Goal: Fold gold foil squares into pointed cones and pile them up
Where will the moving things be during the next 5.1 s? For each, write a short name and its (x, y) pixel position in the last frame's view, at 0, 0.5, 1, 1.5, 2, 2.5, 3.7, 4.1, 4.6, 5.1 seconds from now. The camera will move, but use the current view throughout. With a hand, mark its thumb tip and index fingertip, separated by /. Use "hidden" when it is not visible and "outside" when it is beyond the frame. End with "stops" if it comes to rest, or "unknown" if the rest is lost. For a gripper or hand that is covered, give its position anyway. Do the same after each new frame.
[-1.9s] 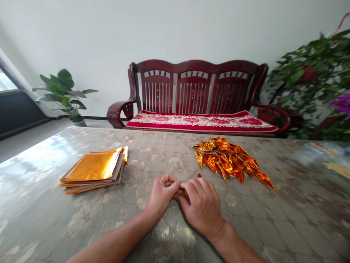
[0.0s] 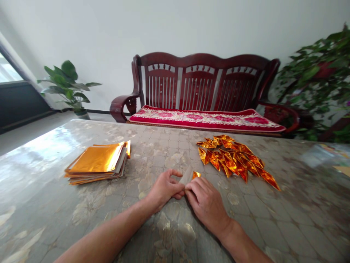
left hand: (189, 186)/(182, 177) (187, 187)/(182, 178) (186, 192)/(183, 177) (187, 190)/(183, 179) (184, 193)/(183, 179) (178, 188)/(178, 177) (178, 185)/(178, 173) (177, 185)/(177, 172) (181, 185)/(184, 184) (183, 192)/(182, 192)
right hand: (188, 188)/(188, 194) (190, 190)/(190, 195) (191, 190)/(191, 196) (190, 190)/(190, 195) (190, 191)/(191, 195) (191, 190)/(188, 186) (189, 185)/(187, 174) (189, 183)/(187, 173) (187, 181)/(192, 184) (191, 181)/(193, 185)

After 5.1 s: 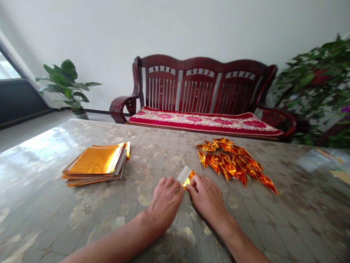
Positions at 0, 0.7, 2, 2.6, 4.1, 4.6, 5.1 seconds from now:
folded gold foil paper: (186, 178) (186, 179) (185, 185) (185, 186) (185, 190) (190, 185) (191, 185)
left hand: (183, 195)/(182, 195) (180, 194)/(183, 193) (176, 183)/(180, 183) (176, 182)/(178, 183) (178, 188)/(174, 183) (182, 184)/(180, 176) (182, 184)/(180, 179)
right hand: (190, 184)/(193, 188) (194, 184)/(191, 178) (195, 184)/(188, 174) (193, 181)/(189, 179) (193, 187)/(195, 188) (198, 184)/(201, 188) (196, 184)/(197, 188)

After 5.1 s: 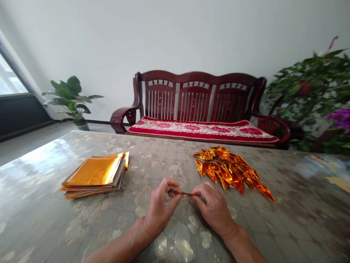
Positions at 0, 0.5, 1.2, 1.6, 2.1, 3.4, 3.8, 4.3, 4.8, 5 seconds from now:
folded gold foil paper: (188, 194) (185, 197) (186, 195) (185, 195) (185, 201) (188, 209) (181, 194) stops
left hand: (179, 194)/(177, 188) (180, 196)/(181, 195) (180, 195)/(179, 190) (181, 194)/(178, 189) (182, 196)/(181, 194) (185, 195)/(178, 184) (172, 183)/(164, 178) (175, 188)/(167, 181) (174, 189)/(167, 183) (174, 189)/(166, 184)
right hand: (193, 193)/(194, 197) (189, 198)/(187, 198) (190, 195)/(190, 197) (189, 193)/(189, 198) (189, 197)/(191, 204) (189, 195)/(187, 198) (190, 199)/(189, 199) (193, 196)/(192, 199) stops

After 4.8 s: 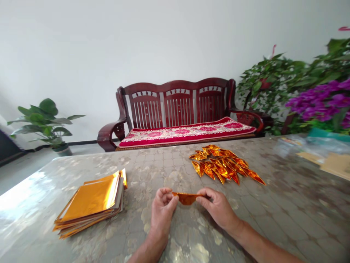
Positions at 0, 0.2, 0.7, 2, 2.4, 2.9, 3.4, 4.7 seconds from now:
folded gold foil paper: (187, 198) (186, 198) (185, 199) (184, 199) (182, 199) (185, 202) (189, 204) (185, 211)
left hand: (179, 195)/(170, 191) (178, 196)/(169, 192) (176, 195)/(169, 192) (179, 195)/(171, 180) (177, 195)/(169, 179) (179, 202)/(175, 183) (188, 207)/(180, 183) (189, 203)/(186, 208)
right hand: (197, 197)/(196, 199) (197, 197)/(195, 199) (196, 199)/(194, 201) (198, 202)/(193, 202) (198, 207)/(189, 200) (192, 207)/(184, 197) (188, 210)/(184, 200) (192, 206)/(186, 199)

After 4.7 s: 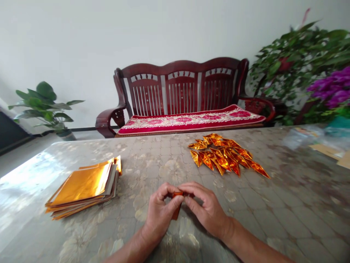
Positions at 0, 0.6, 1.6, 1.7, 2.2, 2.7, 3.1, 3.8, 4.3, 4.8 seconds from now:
folded gold foil paper: (177, 202) (182, 196) (181, 201) (181, 203) (183, 197) (184, 193) (183, 193) (181, 186) stops
left hand: (181, 194)/(179, 199) (181, 201)/(183, 206) (179, 197)/(180, 203) (179, 196)/(180, 202) (179, 196)/(179, 201) (177, 200)/(180, 204) (178, 199)/(180, 203) (177, 201)/(181, 201) (176, 203)/(179, 200) (178, 203)/(182, 205)
right hand: (185, 198)/(178, 191) (187, 199)/(179, 193) (186, 199)/(180, 192) (186, 198)/(182, 193) (187, 199)/(188, 200) (188, 203)/(181, 198) (183, 201)/(183, 201) (186, 200)/(182, 198) (188, 200)/(184, 198) (183, 202)/(184, 205)

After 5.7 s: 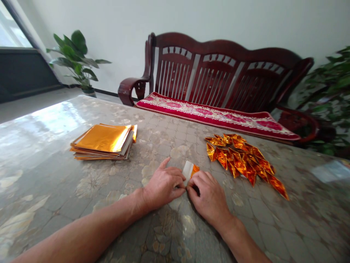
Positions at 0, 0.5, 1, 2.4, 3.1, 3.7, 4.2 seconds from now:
left hand: (183, 188)/(182, 192) (181, 184)/(181, 188) (181, 184)/(180, 188) (179, 184)/(179, 188) (177, 180)/(185, 184) (172, 192)/(184, 192) (177, 198)/(184, 192)

